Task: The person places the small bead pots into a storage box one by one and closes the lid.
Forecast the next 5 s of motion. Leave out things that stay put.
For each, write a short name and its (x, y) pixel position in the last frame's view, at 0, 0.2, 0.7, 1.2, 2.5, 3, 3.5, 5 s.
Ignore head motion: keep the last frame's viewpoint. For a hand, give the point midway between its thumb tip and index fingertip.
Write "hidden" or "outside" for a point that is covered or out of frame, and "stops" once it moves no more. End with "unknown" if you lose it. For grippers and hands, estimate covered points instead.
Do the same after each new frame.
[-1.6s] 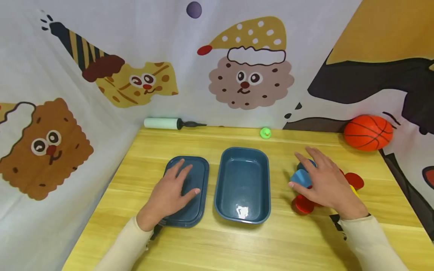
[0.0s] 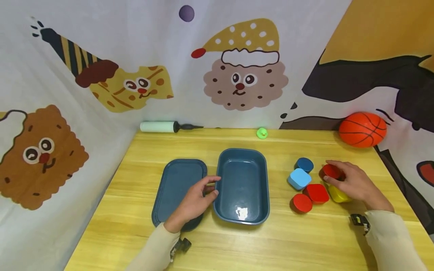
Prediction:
round red bead pot: (351, 178) (351, 178) (351, 178) (355, 175) (321, 165) (296, 164) (270, 168) (226, 205)
right hand: (328, 171) (330, 171) (340, 171) (347, 172) (315, 165) (290, 163) (266, 169) (222, 210)

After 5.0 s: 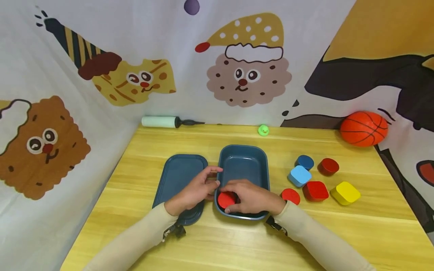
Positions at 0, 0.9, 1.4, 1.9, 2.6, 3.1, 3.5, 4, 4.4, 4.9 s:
round red bead pot: (290, 198) (290, 198) (290, 198) (290, 198) (290, 198) (284, 194) (282, 186) (268, 179) (253, 183) (245, 194)
right hand: (223, 204) (230, 191) (259, 181) (280, 181) (291, 195) (288, 199) (286, 190) (269, 182) (253, 185) (244, 196)

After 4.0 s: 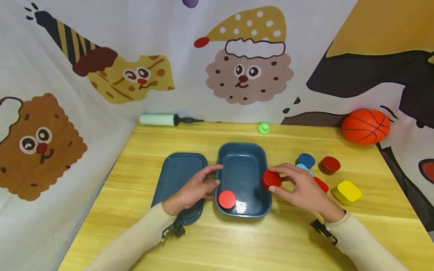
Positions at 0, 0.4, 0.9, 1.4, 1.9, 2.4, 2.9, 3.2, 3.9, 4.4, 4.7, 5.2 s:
round red bead pot: (271, 181) (256, 184) (246, 195) (245, 200) stops
right hand: (270, 181) (254, 184) (244, 195) (243, 204) (243, 204) (249, 188) (271, 174) (287, 170) (314, 178) (312, 185) stops

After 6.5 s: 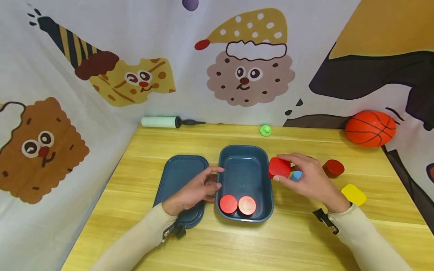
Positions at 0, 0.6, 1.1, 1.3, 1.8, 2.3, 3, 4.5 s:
square red bead pot: (279, 169) (247, 175) (231, 183) (230, 185) stops
right hand: (278, 169) (244, 178) (228, 186) (226, 188) (226, 187) (240, 177) (284, 163) (303, 177)

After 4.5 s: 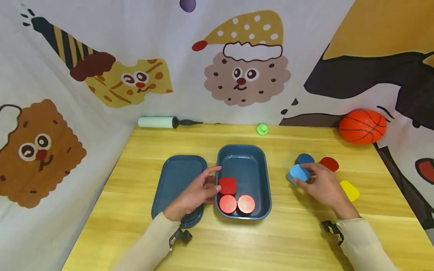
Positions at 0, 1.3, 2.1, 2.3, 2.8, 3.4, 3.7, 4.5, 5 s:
square light blue bead pot: (298, 175) (257, 174) (245, 187) stops
right hand: (300, 175) (258, 176) (245, 190) (244, 191) (244, 186) (266, 172) (282, 169) (341, 175) (350, 182)

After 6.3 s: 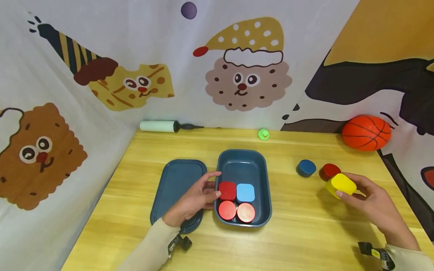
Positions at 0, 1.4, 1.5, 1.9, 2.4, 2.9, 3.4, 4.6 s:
square yellow bead pot: (341, 186) (258, 160) (253, 161) (238, 167) (230, 173) stops
right hand: (342, 183) (258, 159) (252, 161) (236, 167) (229, 172) (228, 176) (232, 171) (285, 160)

